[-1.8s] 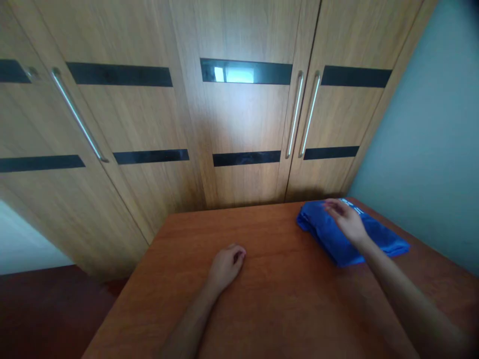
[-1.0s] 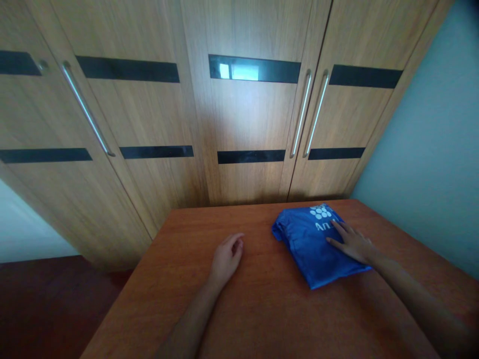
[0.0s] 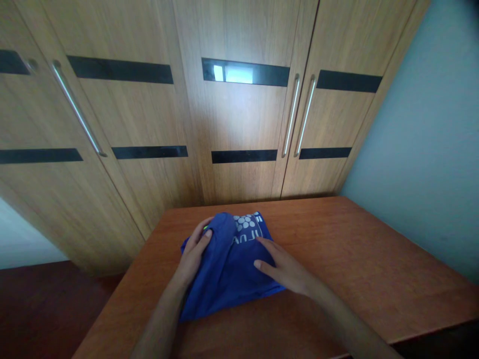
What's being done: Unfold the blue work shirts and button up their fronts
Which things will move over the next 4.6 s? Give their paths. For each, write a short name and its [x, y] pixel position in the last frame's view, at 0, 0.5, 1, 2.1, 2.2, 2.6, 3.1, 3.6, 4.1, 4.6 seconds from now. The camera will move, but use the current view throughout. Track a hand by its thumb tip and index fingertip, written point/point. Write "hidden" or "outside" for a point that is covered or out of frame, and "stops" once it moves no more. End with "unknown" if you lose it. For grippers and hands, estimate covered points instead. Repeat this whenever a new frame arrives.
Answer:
blue work shirt with reflective stripe: [232, 263] [240, 263] [256, 255] [254, 254] [254, 257] [253, 263] [253, 265] [250, 262] [248, 265] [253, 265]
left hand: [211, 230]/[215, 219] [242, 240]/[245, 231] [231, 286]/[238, 257] [224, 200]/[224, 189] [232, 224]/[236, 214] [233, 248]/[236, 238] [245, 340]/[241, 346] [253, 323]/[257, 324] unknown
right hand: [257, 263]/[256, 238] [279, 237]/[276, 241] unknown

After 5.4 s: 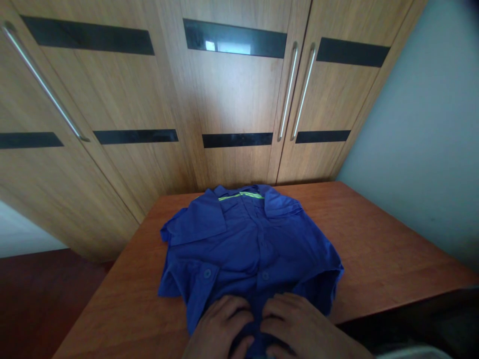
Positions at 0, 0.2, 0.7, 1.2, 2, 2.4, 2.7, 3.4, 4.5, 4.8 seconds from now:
left hand: [244, 342]/[258, 325] [245, 341]/[258, 324] [245, 304]/[255, 306] [253, 327]/[260, 316] [256, 307]/[259, 307] [254, 298]/[261, 307] [256, 296]/[263, 304] [257, 297]/[270, 290] [255, 294]/[266, 294] [254, 295]/[265, 293]
right hand: [268, 358]/[262, 338] [269, 352]/[265, 341] [279, 342]/[273, 344] [278, 304]/[271, 306] [272, 296]/[265, 301] [267, 295]/[263, 300] [267, 289]/[258, 288] [270, 277]/[263, 280] [263, 289]/[268, 296] [262, 287]/[264, 292]

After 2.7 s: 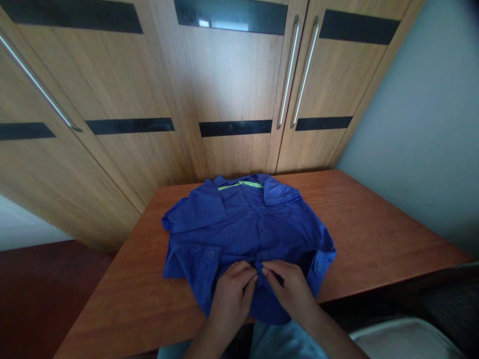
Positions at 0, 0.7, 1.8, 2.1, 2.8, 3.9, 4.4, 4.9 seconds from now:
left hand: [255, 276]/[263, 284] [257, 277]/[269, 271] [255, 275]/[265, 274] [253, 276]/[264, 273] [250, 281]/[260, 276] [268, 271]/[270, 264] [261, 260]/[268, 270] [260, 262]/[272, 267]
right hand: [266, 270]/[257, 270] [269, 259]/[262, 262] [262, 270]/[266, 276] [261, 268]/[263, 273] [272, 263]/[267, 269] [278, 261]/[273, 262] [276, 257]/[272, 259] [282, 247]/[275, 244]

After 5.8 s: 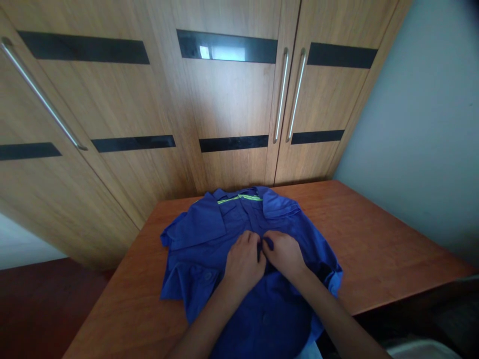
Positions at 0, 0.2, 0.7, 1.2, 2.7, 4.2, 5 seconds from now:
blue work shirt with reflective stripe: [251, 262] [250, 261] [250, 257] [251, 257] [251, 255] stops
left hand: [259, 252]/[262, 246] [259, 242]/[261, 232] [255, 241]/[256, 240] [253, 242]/[257, 246] [247, 225]/[254, 219] [222, 213]/[231, 211] [244, 222]/[252, 209]
right hand: [267, 241]/[263, 242] [263, 232]/[258, 233] [265, 239]/[260, 235] [263, 239]/[258, 236] [255, 220]/[251, 220] [274, 205]/[269, 205] [259, 213]/[251, 207]

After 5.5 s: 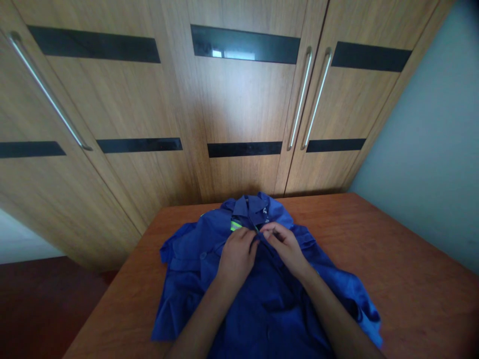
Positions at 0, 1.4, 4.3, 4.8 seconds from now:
blue work shirt with reflective stripe: [262, 281] [263, 279] hidden [177, 240]
blue work shirt with reflective stripe: hidden hidden [212, 289] [262, 249]
left hand: [256, 242]/[259, 240] [203, 222]/[206, 223] unknown
right hand: [266, 235]/[260, 233] [314, 214]/[310, 212] [248, 272]/[239, 256] [291, 246]/[280, 237]

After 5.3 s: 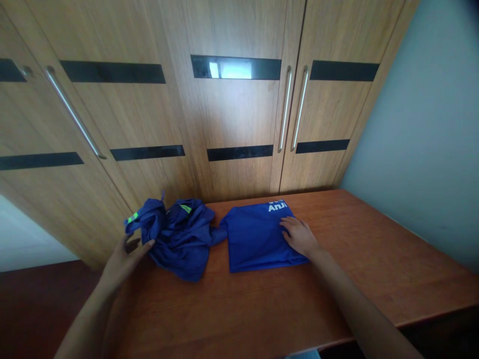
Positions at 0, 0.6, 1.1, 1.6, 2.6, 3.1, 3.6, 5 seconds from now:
blue work shirt with reflective stripe: [263, 236] [267, 234] [268, 233] [269, 238] [265, 260] [270, 258] [261, 247] [265, 252]
left hand: [152, 239]/[139, 232] [200, 245]/[205, 240] [241, 252]/[236, 238] [234, 235]/[235, 239] [195, 259]/[193, 245] [226, 255]/[233, 253] [228, 188]/[226, 187] [233, 247]/[242, 226]
right hand: [284, 231]/[278, 225] [266, 251]/[261, 239] [264, 247]/[260, 235] [274, 230]/[270, 229] unknown

